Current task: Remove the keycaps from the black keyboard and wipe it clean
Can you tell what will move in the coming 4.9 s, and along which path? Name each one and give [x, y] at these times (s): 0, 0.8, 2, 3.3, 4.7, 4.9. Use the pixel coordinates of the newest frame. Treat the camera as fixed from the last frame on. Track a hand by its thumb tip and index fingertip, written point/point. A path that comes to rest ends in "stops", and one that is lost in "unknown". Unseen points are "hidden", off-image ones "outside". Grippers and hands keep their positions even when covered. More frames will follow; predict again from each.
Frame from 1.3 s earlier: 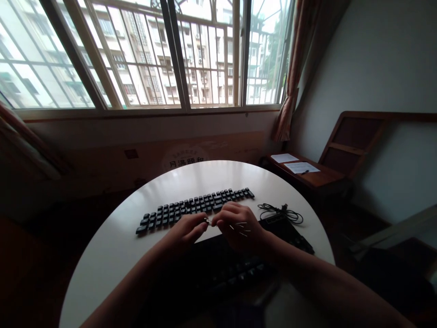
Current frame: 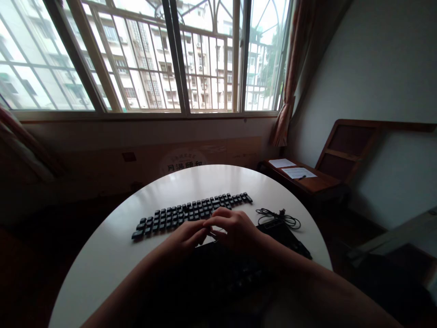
wire keycap puller: [218, 232] [219, 233] [270, 211] [259, 209] [256, 180] [245, 191]
black keycap: hidden hidden [244, 206] hidden [236, 211] [236, 211]
left hand: [211, 230]/[211, 239] [211, 231]/[214, 238] [211, 238]/[215, 240] [210, 239]/[215, 240] [195, 257]/[196, 255] [199, 257]/[198, 254]
right hand: [210, 231]/[204, 226] [209, 231]/[205, 226] [245, 209]/[242, 207] [237, 206]/[232, 203] [266, 180]/[263, 181] [247, 199]/[249, 192]

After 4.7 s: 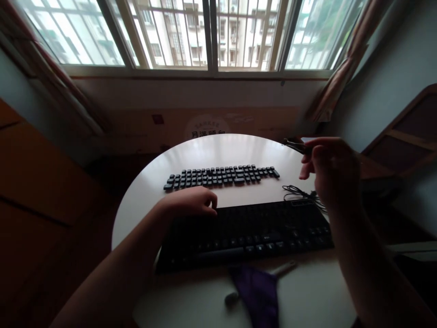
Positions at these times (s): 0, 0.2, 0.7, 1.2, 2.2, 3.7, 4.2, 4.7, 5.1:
wire keycap puller: [299, 146] [283, 158] [204, 220] [195, 226] [181, 243] [183, 240] [183, 243] stops
left hand: [215, 214]/[215, 212] [218, 215]/[217, 212] [223, 207]/[217, 213] [218, 218]/[219, 214] [218, 214]/[218, 210] [172, 252]/[177, 246] stops
right hand: [317, 147]/[309, 148] [285, 167]/[288, 160] [190, 234]/[191, 234] [183, 236]/[185, 236] [170, 260]/[174, 246] [176, 248]/[176, 241] [177, 249]/[177, 243] stops

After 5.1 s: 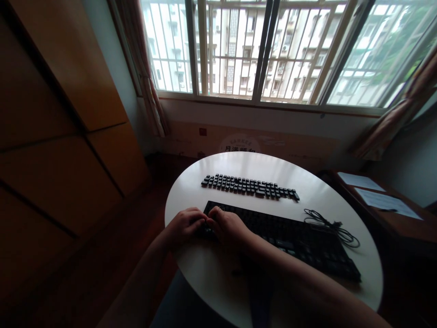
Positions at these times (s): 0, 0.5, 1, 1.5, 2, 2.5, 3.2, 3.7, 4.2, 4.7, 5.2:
wire keycap puller: [212, 219] [211, 218] [209, 217] [215, 214] [209, 219] [256, 203] [254, 211] [251, 214] stops
wide black keycap: hidden hidden hidden [204, 224] [201, 222] [199, 182] [202, 188] stops
left hand: [204, 220]/[208, 222] [203, 223]/[204, 225] [205, 222]/[207, 223] [203, 224]/[211, 218] [202, 222]/[206, 219] [201, 183]/[201, 180] [201, 189]/[199, 184] [201, 190]/[201, 186] stops
right hand: [208, 221]/[208, 219] [199, 226]/[203, 223] [204, 219]/[205, 219] [208, 214]/[210, 215] [206, 220]/[208, 221] [250, 202]/[251, 204] [247, 213]/[249, 216] [244, 215]/[247, 218] [243, 217]/[246, 220] stops

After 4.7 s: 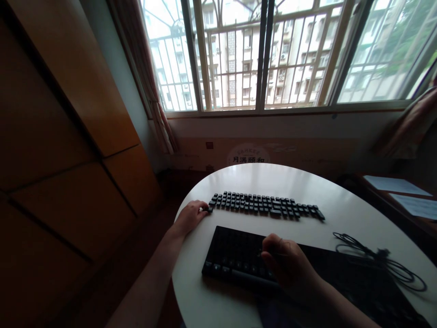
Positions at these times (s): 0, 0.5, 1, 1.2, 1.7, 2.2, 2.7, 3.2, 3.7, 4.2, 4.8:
wire keycap puller: [270, 250] [269, 250] [268, 251] [268, 251] [273, 243] [269, 246] [268, 241] [241, 237] [233, 254] [245, 240] [277, 230]
black keycap: hidden hidden hidden hidden hidden hidden hidden hidden hidden [230, 257] [259, 224]
left hand: [207, 212]/[209, 210] [208, 212]/[211, 209] [210, 210]/[212, 207] [210, 210]/[213, 206] [207, 209]/[208, 203] [210, 210]/[211, 207] [209, 206]/[209, 204] [207, 204]/[201, 213] [207, 204]/[200, 213] [205, 203]/[198, 213] [256, 215]/[253, 217]
right hand: [261, 253]/[266, 258] [260, 255]/[265, 259] [258, 256]/[263, 259] [259, 255]/[263, 258] [261, 248]/[266, 252] [257, 249]/[262, 253] [254, 247]/[258, 249] [231, 241]/[234, 248] [224, 260]/[228, 261] [240, 240]/[240, 245] [264, 226]/[266, 229]

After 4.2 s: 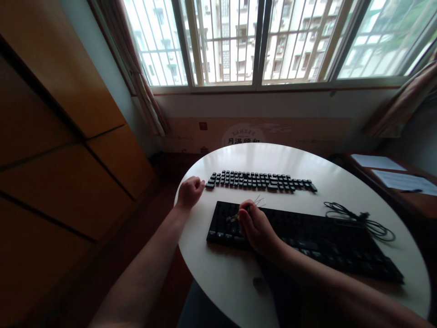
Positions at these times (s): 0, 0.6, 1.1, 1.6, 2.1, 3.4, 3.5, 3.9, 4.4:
wire keycap puller: [245, 210] [276, 199] [273, 193] [269, 195] [271, 195] [267, 198] stops
black keycap: [231, 225] [260, 194] [261, 193] [248, 193] [218, 165] [217, 187] stops
left hand: [203, 181]/[197, 190] [255, 187]/[252, 190] [257, 197]/[257, 195] [257, 203]/[257, 199] [221, 167]/[226, 162] [215, 190]/[223, 187] [215, 190]/[223, 187] [215, 189]/[223, 186] [210, 179]/[218, 174]
right hand: [240, 210]/[240, 215] [264, 196]/[265, 198] [264, 193]/[265, 195] [261, 196]/[262, 198] [264, 194]/[266, 198] [260, 200]/[263, 203] [260, 200]/[263, 203] [259, 201]/[263, 204] [258, 204]/[262, 206]

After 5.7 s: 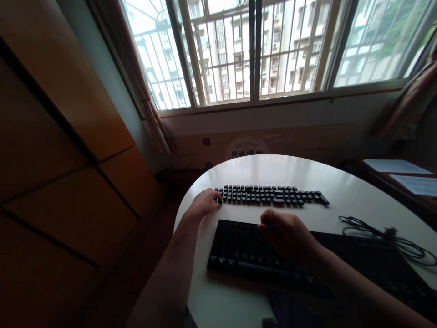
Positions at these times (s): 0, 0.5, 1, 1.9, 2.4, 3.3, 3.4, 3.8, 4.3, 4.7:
wire keycap puller: [268, 221] [264, 223] [251, 227] [246, 241] [272, 212] [276, 208] [273, 209] [270, 211] stops
black keycap: hidden hidden hidden [239, 258] [263, 223] [234, 193] [222, 185] [226, 199] [228, 205] [227, 204]
left hand: [218, 206]/[222, 202] [230, 190]/[227, 194] [256, 212]/[248, 219] [257, 217]/[248, 223] [259, 210]/[257, 213] [237, 193]/[243, 189] [224, 185]/[230, 180] [226, 201]/[231, 200] [225, 208]/[231, 205] [225, 208]/[230, 204]
right hand: [259, 227]/[265, 228] [252, 230]/[256, 234] [243, 234]/[245, 241] [240, 245]/[243, 248] [265, 210]/[267, 215] [268, 207]/[271, 211] [266, 209]/[270, 213] [263, 214]/[267, 217] [262, 217]/[266, 219] [262, 217]/[267, 220]

